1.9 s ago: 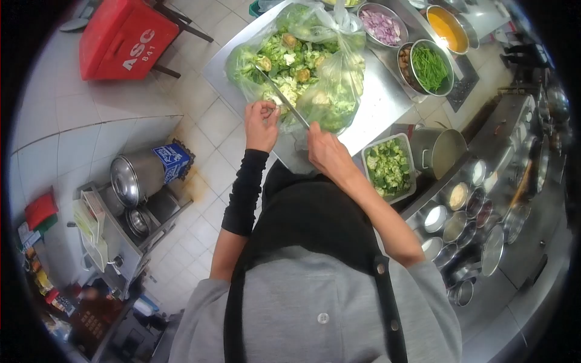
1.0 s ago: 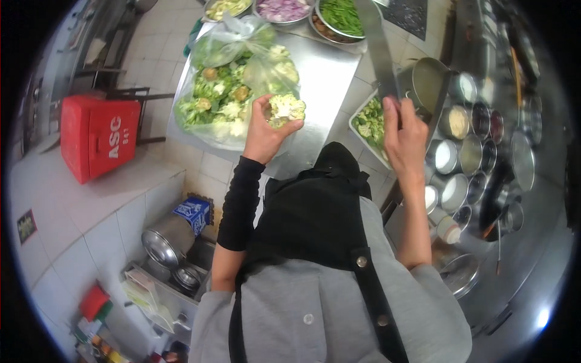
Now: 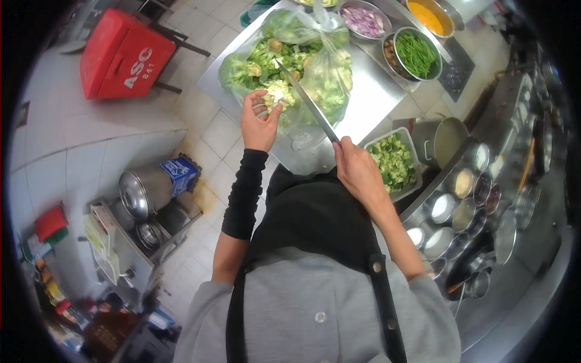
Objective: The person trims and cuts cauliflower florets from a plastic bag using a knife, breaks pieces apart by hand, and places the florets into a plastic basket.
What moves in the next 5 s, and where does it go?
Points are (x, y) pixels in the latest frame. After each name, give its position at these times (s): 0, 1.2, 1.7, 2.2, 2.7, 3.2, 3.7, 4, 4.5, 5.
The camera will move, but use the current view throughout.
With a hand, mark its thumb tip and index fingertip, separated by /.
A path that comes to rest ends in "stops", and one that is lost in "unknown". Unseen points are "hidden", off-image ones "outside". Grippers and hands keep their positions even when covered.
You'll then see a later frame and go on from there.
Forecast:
large kitchen knife: (311, 106) (299, 122) (282, 105) (285, 111) (318, 100) (456, 104) (495, 151) (485, 148) (467, 122) (438, 82)
pale cauliflower piece: (278, 94) (274, 97) (273, 95) (275, 96) (271, 96) (299, 99) (373, 160) (406, 176) hidden hidden
left hand: (281, 107)/(265, 93) (276, 113)/(267, 101) (273, 113)/(263, 100) (273, 112)/(262, 101) (271, 111)/(259, 97) (291, 109)/(286, 87) (368, 161)/(378, 150) (387, 179)/(401, 165) (303, 121)/(307, 109) (300, 123)/(307, 108)
right hand: (336, 146)/(345, 152) (328, 155)/(335, 158) (307, 136)/(311, 132) (310, 146)/(312, 138) (336, 138)/(343, 142) (441, 143)/(438, 156) (478, 177)/(471, 188) (468, 177)/(461, 188) (456, 153)/(451, 165) (430, 125)/(426, 139)

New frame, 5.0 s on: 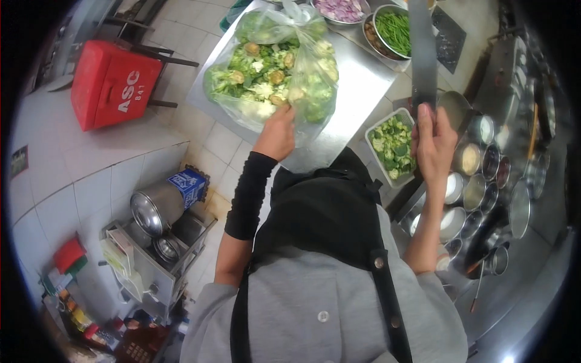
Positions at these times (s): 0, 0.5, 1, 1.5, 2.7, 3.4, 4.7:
large kitchen knife: (423, 59) (357, 68) (369, 73) (359, 67) (333, 91) (321, 87) (302, 95)
large broccoli head: (223, 83) (226, 80) (234, 87) (253, 68) (276, 72) (267, 70) (277, 72)
left hand: (290, 123)/(294, 107) (234, 83)/(231, 62) (224, 91)/(221, 78) (238, 76)/(226, 56) (258, 88)/(233, 61) (271, 87)/(247, 77) (274, 91)/(261, 77)
right hand: (421, 107)/(419, 122) (373, 118)/(379, 128) (381, 122)/(386, 133) (370, 113)/(374, 124) (354, 124)/(358, 137) (342, 128)/(347, 129) (339, 144)/(319, 107)

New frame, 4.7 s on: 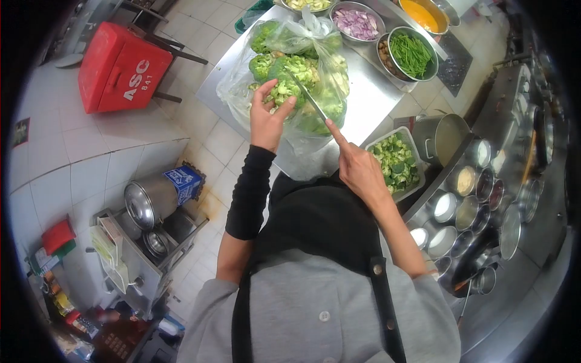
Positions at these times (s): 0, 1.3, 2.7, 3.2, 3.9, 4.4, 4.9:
large kitchen knife: (315, 106) (330, 125) (393, 80) (361, 105) (331, 120) (367, 80) (329, 101)
broccoli floret: hidden (264, 88) (277, 110) (331, 138) hidden hidden hidden
left hand: (289, 98)/(277, 83) (277, 96)/(261, 82) (262, 110)/(284, 93) (329, 137)/(335, 127) (272, 83)/(258, 56) (285, 72)/(282, 55) (298, 93)/(278, 83)
right hand: (345, 157)/(331, 120) (376, 177)/(346, 148) (404, 146)/(408, 112) (376, 173)/(382, 137) (359, 174)/(360, 133) (375, 135)/(384, 100) (351, 150)/(350, 113)

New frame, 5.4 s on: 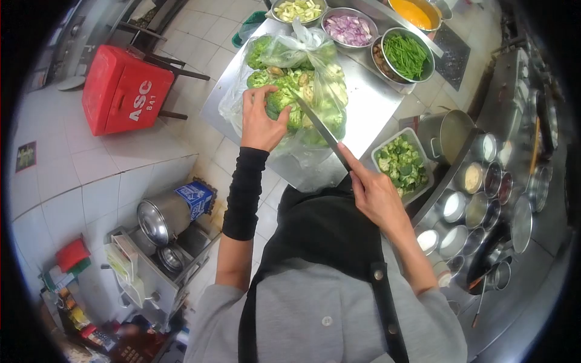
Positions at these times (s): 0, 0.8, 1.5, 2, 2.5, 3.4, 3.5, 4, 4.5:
large kitchen knife: (322, 130) (326, 117) (327, 124) (322, 133) (318, 120) (313, 135) (324, 124) (331, 125) (324, 135)
broccoli floret: hidden hidden hidden hidden (258, 115) (268, 127) (250, 137) hidden hidden
left hand: (288, 109)/(276, 90) (282, 107)/(268, 98) (283, 110)/(272, 99) (282, 111)/(272, 99) (246, 111)/(248, 103) (253, 132)/(253, 118) (236, 133)/(246, 120) (310, 125)/(264, 100) (278, 100)/(257, 91)
right hand: (356, 179)/(344, 142) (359, 169)/(348, 132) (362, 174)/(350, 137) (360, 189)/(345, 150) (355, 178)/(339, 139) (352, 179)/(329, 148) (356, 173)/(341, 138) (363, 176)/(354, 144) (356, 179)/(346, 147)

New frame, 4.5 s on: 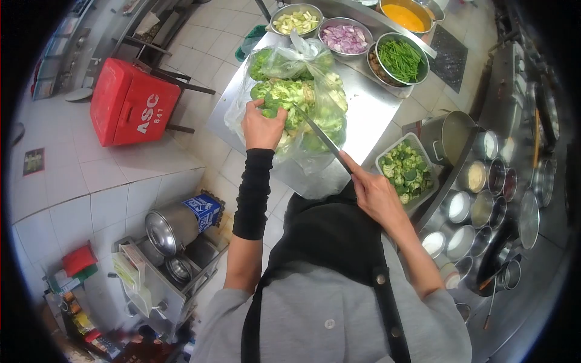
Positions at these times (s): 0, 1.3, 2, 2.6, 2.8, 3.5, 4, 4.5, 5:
large kitchen knife: (324, 139) (334, 133) (334, 118) (321, 144) (357, 126) (382, 133) (375, 127) (365, 152) (315, 207)
large broccoli head: (288, 102) (303, 95) stops
broccoli floret: hidden (267, 132) (248, 134) (242, 138) (264, 142) (398, 184) hidden hidden hidden
left hand: (279, 108)/(259, 101) (263, 107)/(278, 104) (275, 128)/(262, 113) (265, 129)/(257, 128) (284, 140)/(281, 133) (397, 191)/(395, 181) (394, 196)/(391, 181) (343, 159)/(348, 160) (303, 201)/(303, 201)
right hand: (357, 180)/(345, 150) (380, 181)/(360, 157) (381, 177)/(361, 148) (377, 195)/(353, 171) (383, 184)/(373, 149) (391, 194)/(400, 161) (380, 189)/(391, 153) (376, 196)/(385, 167) (326, 251)/(333, 233)

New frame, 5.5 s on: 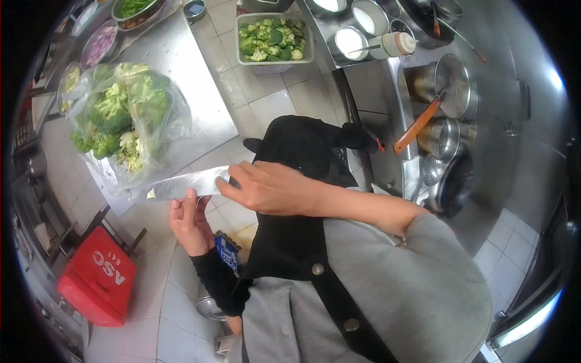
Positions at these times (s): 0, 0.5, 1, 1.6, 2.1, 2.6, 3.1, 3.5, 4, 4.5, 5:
large kitchen knife: (193, 184) (180, 202) (170, 140) (142, 71) (120, 100) (120, 96) (129, 106) (129, 104) (126, 108) (133, 108) (132, 111)
large broccoli head: (111, 109) (111, 109) (111, 109) (113, 107) (108, 129) (98, 133) (102, 129) (104, 131) (106, 127) stops
left hand: (187, 190)/(189, 194) (183, 207)/(185, 208) (153, 181)/(150, 164) (105, 104)/(88, 107) (105, 146)/(96, 150) (112, 139)/(95, 154) (109, 139)/(95, 138) (108, 136)/(99, 144) (103, 163)/(96, 162) (104, 173)/(101, 172) (91, 180)/(93, 166)
right hand: (245, 192)/(225, 179) (235, 202)/(213, 192) (217, 156)/(197, 142) (182, 79)/(185, 72) (175, 85)/(134, 80) (173, 82)/(136, 75) (181, 83)/(143, 87) (178, 77)/(139, 83) (186, 83)/(137, 90) (192, 86)/(143, 94) (196, 82)/(146, 95)

